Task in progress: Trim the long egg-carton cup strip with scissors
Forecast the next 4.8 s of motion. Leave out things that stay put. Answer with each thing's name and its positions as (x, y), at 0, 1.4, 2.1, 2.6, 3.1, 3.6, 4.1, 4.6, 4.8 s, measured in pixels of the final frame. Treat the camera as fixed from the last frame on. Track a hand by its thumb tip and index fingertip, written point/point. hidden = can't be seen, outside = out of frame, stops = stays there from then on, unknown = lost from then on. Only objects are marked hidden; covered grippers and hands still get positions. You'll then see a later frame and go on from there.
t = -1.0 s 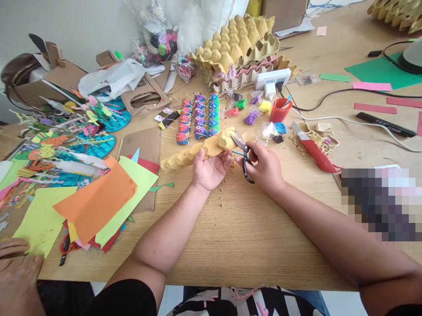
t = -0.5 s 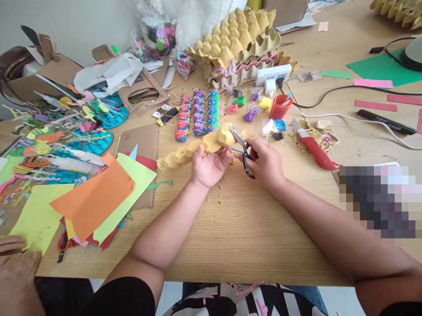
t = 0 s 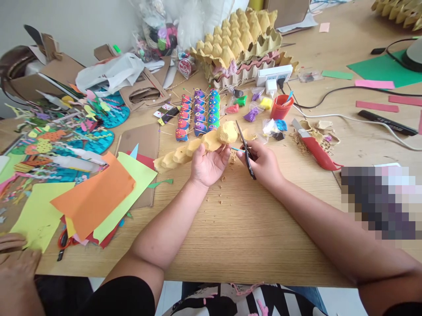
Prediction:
left hand: (203, 136)/(218, 131) (206, 137)/(217, 134) (195, 136)/(216, 132) (201, 136)/(215, 132) (204, 140)/(215, 133) (206, 140)/(215, 133) (208, 140)/(216, 133) stops

